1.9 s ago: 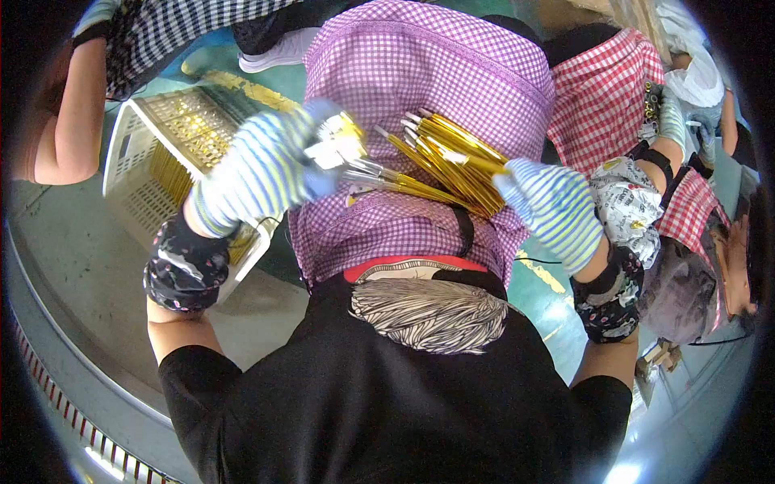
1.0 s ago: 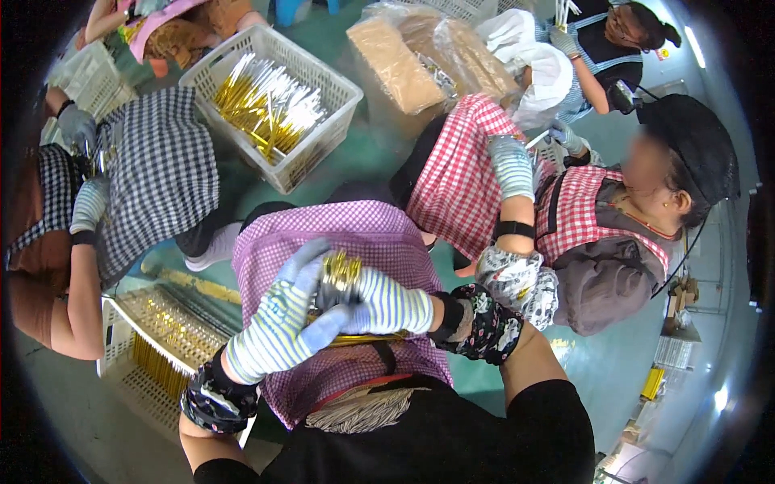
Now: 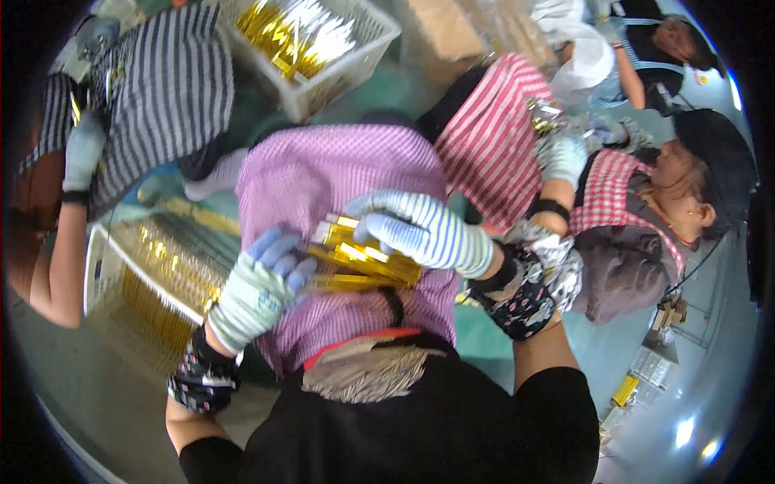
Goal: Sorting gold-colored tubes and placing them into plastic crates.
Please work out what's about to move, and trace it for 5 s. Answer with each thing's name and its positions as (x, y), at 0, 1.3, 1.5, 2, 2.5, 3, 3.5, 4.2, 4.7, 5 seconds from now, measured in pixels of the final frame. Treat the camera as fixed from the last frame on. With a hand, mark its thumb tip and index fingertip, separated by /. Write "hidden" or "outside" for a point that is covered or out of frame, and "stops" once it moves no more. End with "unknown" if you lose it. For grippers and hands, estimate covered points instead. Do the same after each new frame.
bundle of gold tubes with white tips: (363, 258) (374, 239) (370, 242) (370, 231) (374, 234) (371, 238) (370, 242) (368, 246) (362, 246) (359, 240)
handful of short silver metal sleeves: hidden hidden (287, 246) (295, 256) (304, 267) (313, 277) (304, 280) (291, 284) (302, 293) (310, 298)
left hand: (305, 293)/(310, 263) (297, 271)/(306, 250) (276, 253)/(279, 235) (307, 273)/(319, 255) (298, 256)/(322, 236) (313, 288)/(317, 268) (298, 269)/(303, 251) (305, 299)/(303, 277) (284, 283)/(295, 269) (298, 281)/(294, 278)
right hand: (369, 228)/(350, 216) (394, 288)/(388, 276) (409, 247)/(399, 227) (375, 275)/(363, 252) (380, 287)/(358, 273) (375, 283)/(390, 272) (389, 284)/(389, 271) (378, 290)/(390, 279) (389, 261)/(382, 226) (377, 280)/(362, 249)

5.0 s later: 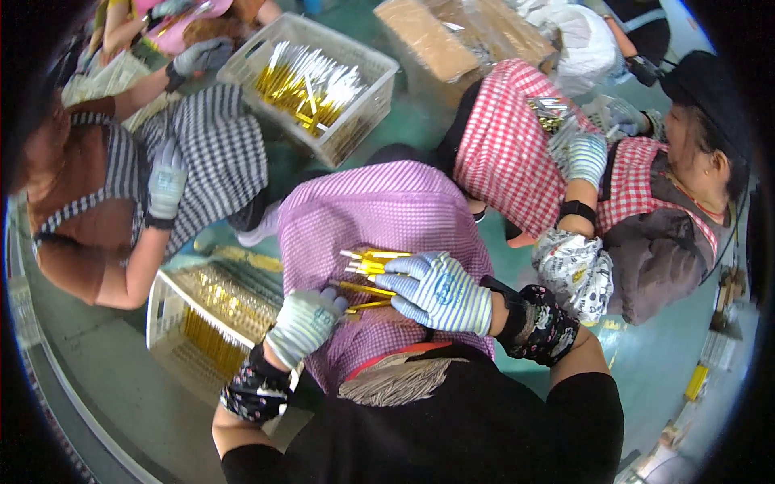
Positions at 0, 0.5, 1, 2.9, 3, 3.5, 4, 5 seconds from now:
bundle of gold tubes with white tips: (380, 271) (392, 269) (382, 272) (396, 296) (397, 299) (406, 273) (423, 250) (420, 271)
handful of short silver metal sleeves: (339, 324) (349, 332) (324, 309) (339, 234) (344, 229) outside hidden hidden
left hand: (336, 311)/(334, 309) (331, 316)/(328, 306) (338, 331)/(337, 305) (349, 257)/(341, 229) (353, 255)/(345, 225) outside (382, 174)/(397, 160) (326, 207)/(356, 174)
right hand: (398, 304)/(380, 278) (382, 320)/(367, 301) (397, 306)/(412, 288) (403, 325)/(362, 287) (402, 331)/(359, 291) (412, 304)/(369, 255) (423, 276)/(389, 238) (409, 283)/(386, 248)

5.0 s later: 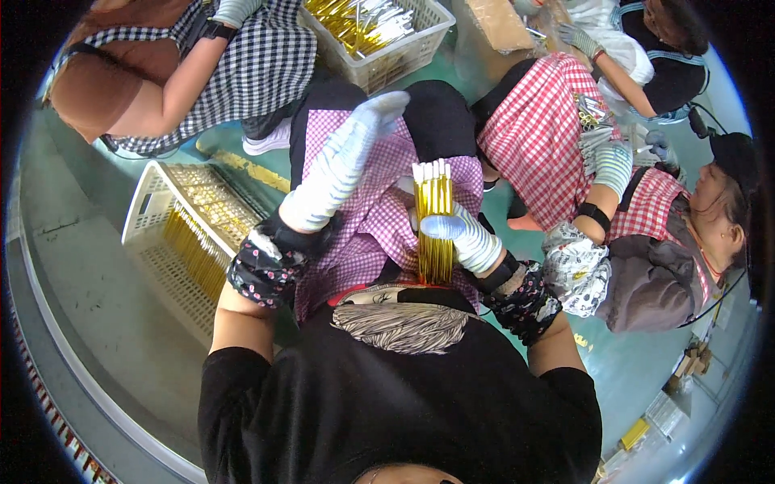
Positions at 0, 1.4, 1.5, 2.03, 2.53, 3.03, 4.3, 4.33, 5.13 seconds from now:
bundle of gold tubes with white tips: (435, 218) (362, 141) (359, 148) (376, 138) (337, 144) (172, 235) (233, 296) (234, 296) hidden
left hand: (365, 117)/(399, 99) (372, 140)/(396, 110) (373, 151)/(396, 116) (379, 124)/(386, 105) (347, 134)/(353, 106) (148, 230)/(150, 211) (243, 303)/(229, 281) (245, 303)/(230, 281) (266, 283)/(251, 266)
right hand: (424, 226)/(402, 186) (363, 171)/(389, 75) (364, 181)/(368, 89) (374, 180)/(395, 90) (357, 181)/(373, 79) (347, 121)/(348, 76) (366, 116)/(365, 100) (367, 118)/(365, 103) (373, 135)/(366, 115)

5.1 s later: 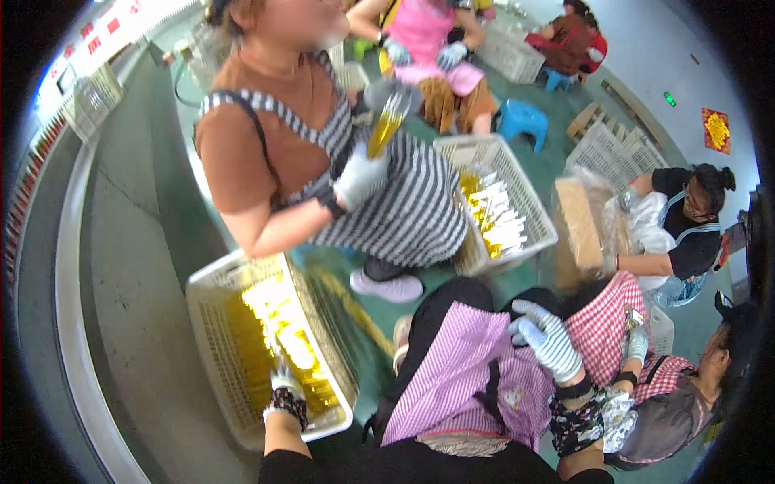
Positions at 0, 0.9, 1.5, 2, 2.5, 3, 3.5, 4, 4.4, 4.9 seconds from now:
left hand: (299, 397)/(289, 374) (342, 317)/(332, 302) (510, 277)/(511, 268) (507, 294)/(505, 285) (508, 299)/(505, 291) (512, 297)/(507, 290) (510, 300)/(505, 293) (503, 302)/(504, 291) (495, 250)/(489, 239) (483, 257)/(478, 223)
right hand: (514, 324)/(507, 306) (535, 315)/(529, 303) (537, 319)/(531, 305) (534, 316)/(526, 303) (535, 317)/(526, 306) (536, 316)/(527, 303) (537, 319)/(527, 306) (539, 320)/(534, 304) (547, 330)/(542, 315) (557, 330)/(550, 319)

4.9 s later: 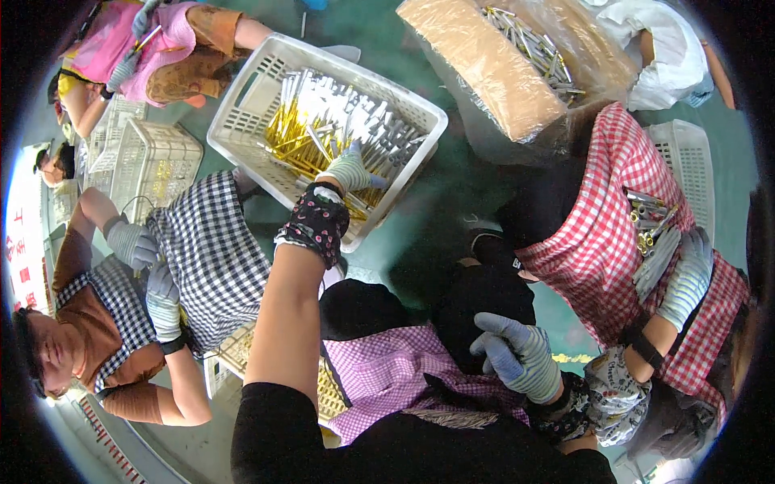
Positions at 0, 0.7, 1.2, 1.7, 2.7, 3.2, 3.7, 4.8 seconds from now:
bundle of gold tubes with silver sleeves: (378, 172) (377, 179) (387, 168) (392, 169) (360, 150) (277, 162) (315, 464) (426, 430)
left hand: (381, 187)/(352, 141) (381, 206)/(386, 170) (388, 188)/(385, 154) (383, 166)/(383, 150) (370, 143)/(365, 105) (277, 155)/(280, 134) (331, 465)/(294, 463) (392, 466)/(397, 441)
right hand: (485, 344)/(474, 319) (484, 337)/(472, 311) (394, 214)/(402, 193) (383, 183)/(386, 173) (384, 131)/(379, 124) (267, 128)/(256, 118) outside/(256, 466) (434, 440)/(405, 412)

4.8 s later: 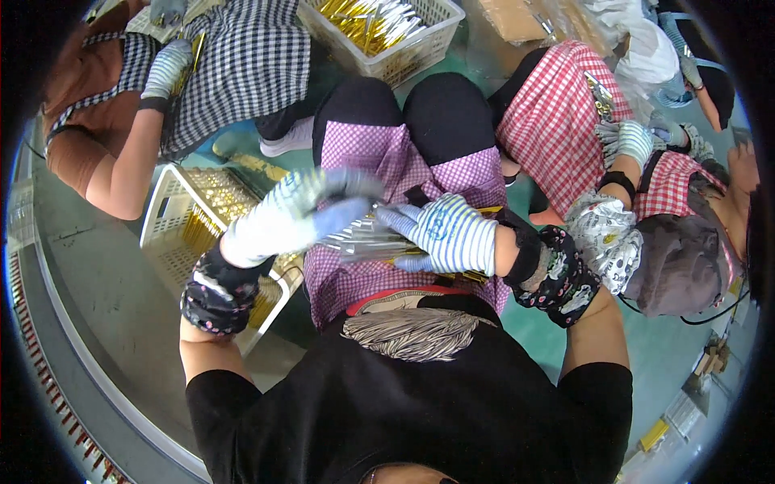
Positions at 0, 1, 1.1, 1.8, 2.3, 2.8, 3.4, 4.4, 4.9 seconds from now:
bundle of gold tubes with silver sleeves: (394, 246) (373, 237) (385, 230) (406, 225) stops
left hand: (363, 216)/(374, 194) (308, 193)/(308, 189) (349, 198)/(349, 184) (372, 211)/(376, 199) (376, 215)/(379, 203) (386, 221)/(388, 207) (361, 201)/(359, 188) (381, 190)/(394, 147) (433, 160)/(432, 143)
right hand: (400, 263)/(378, 204) (396, 226)/(401, 208) (398, 215)/(396, 188) (417, 177)/(412, 142) (420, 177)/(422, 169) (435, 154)/(436, 145) (444, 198)/(449, 170) (447, 215)/(438, 197) (438, 231)/(428, 214)

